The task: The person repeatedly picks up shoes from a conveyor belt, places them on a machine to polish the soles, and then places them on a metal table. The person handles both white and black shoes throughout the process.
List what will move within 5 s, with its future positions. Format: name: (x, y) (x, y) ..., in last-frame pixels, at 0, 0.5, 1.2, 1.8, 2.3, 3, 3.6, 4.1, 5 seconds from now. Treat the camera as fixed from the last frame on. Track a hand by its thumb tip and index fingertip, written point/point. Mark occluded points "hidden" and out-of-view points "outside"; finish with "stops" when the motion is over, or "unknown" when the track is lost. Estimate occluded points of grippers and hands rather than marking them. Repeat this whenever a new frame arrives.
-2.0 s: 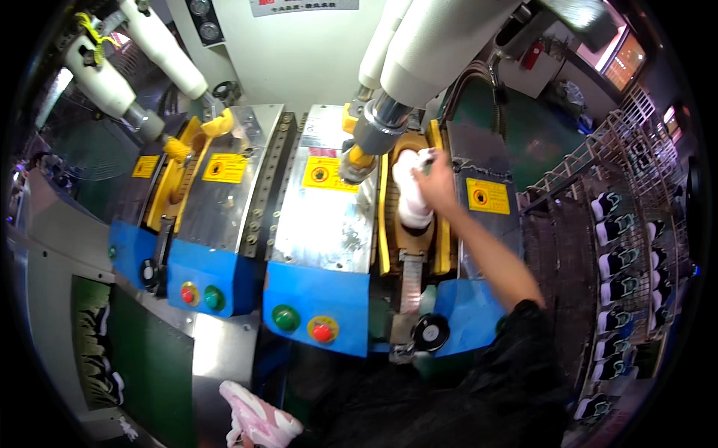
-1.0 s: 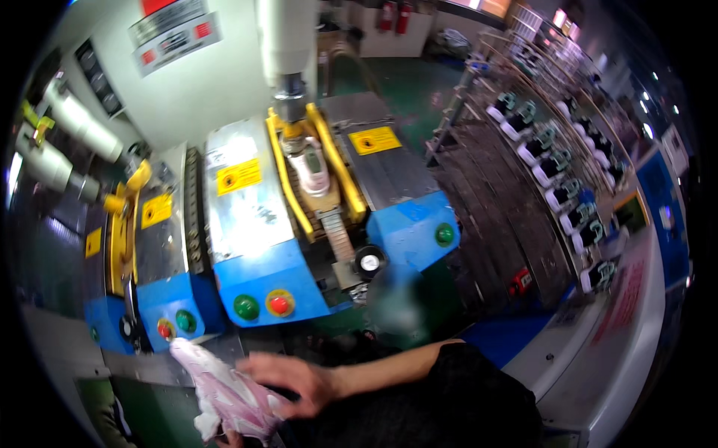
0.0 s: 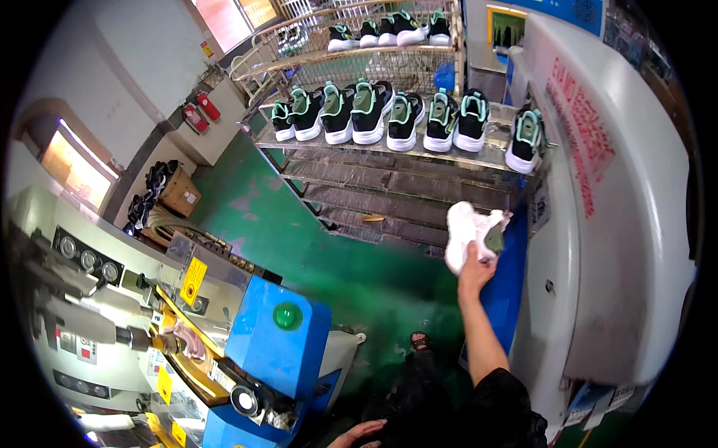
pink and white sneaker: (473, 236) (497, 182) hidden hidden hidden hidden hidden hidden hidden
left hand: (379, 446)/(382, 423) (404, 417)/(401, 397) (391, 442)/(381, 431) outside outside outside outside unknown
right hand: (473, 242)/(490, 240) (498, 188)/(514, 186) (411, 375)/(403, 373) outside outside unknown

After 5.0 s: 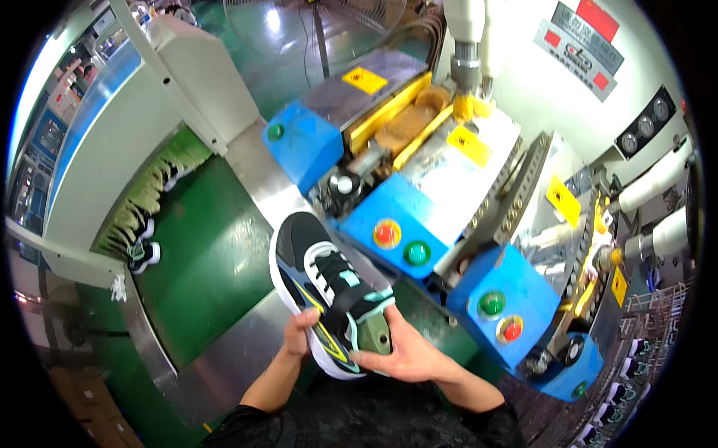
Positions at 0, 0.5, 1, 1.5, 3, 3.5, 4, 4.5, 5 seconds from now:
black sneaker with mint trim: (331, 297) (295, 174) (275, 167) (317, 72) (332, 74) (337, 90) (401, 115) (397, 111) (379, 96)
metal slide bar with black knob: (343, 186) (343, 186) (343, 186) (343, 186) (335, 180) (332, 178) (333, 177) (336, 180) (327, 171)
left hand: (315, 313)/(336, 287) (272, 185)/(313, 175) (254, 180)/(288, 167) (300, 194)/(285, 174) (319, 202)/(312, 187) (319, 201)/(310, 181) (321, 197)/(306, 171) (321, 200)/(310, 178) (311, 207)/(308, 188)
right hand: (354, 354)/(368, 301) (282, 197)/(321, 148) (266, 183)/(300, 144) (324, 71)/(341, 70) (319, 63)/(353, 48) (343, 75)/(352, 82) (407, 93)/(416, 98) (402, 90)/(421, 92) (291, 155)/(297, 134)

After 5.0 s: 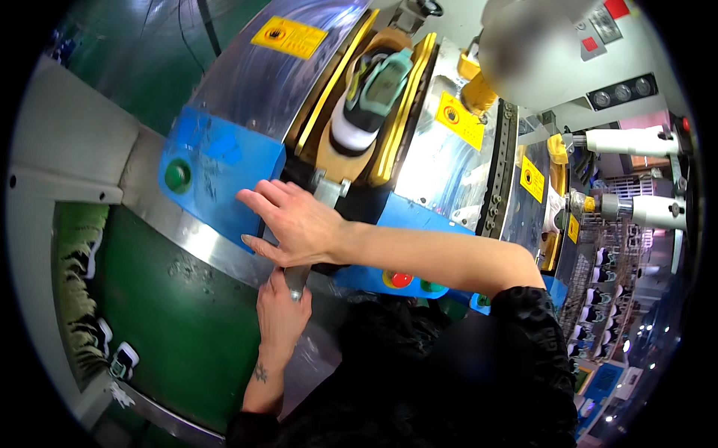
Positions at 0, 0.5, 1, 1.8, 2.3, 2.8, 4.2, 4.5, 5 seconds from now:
metal slide bar with black knob: (311, 237) (318, 239) (327, 239) (314, 231) (323, 245) stops
left hand: (304, 286)/(287, 261) (306, 291)/(281, 266) (310, 287)/(280, 263) (292, 280)/(270, 271) outside outside outside outside outside
right hand: (255, 251)/(244, 207) (358, 97)/(401, 72) (362, 103)/(385, 81) (302, 248)/(289, 236) unknown

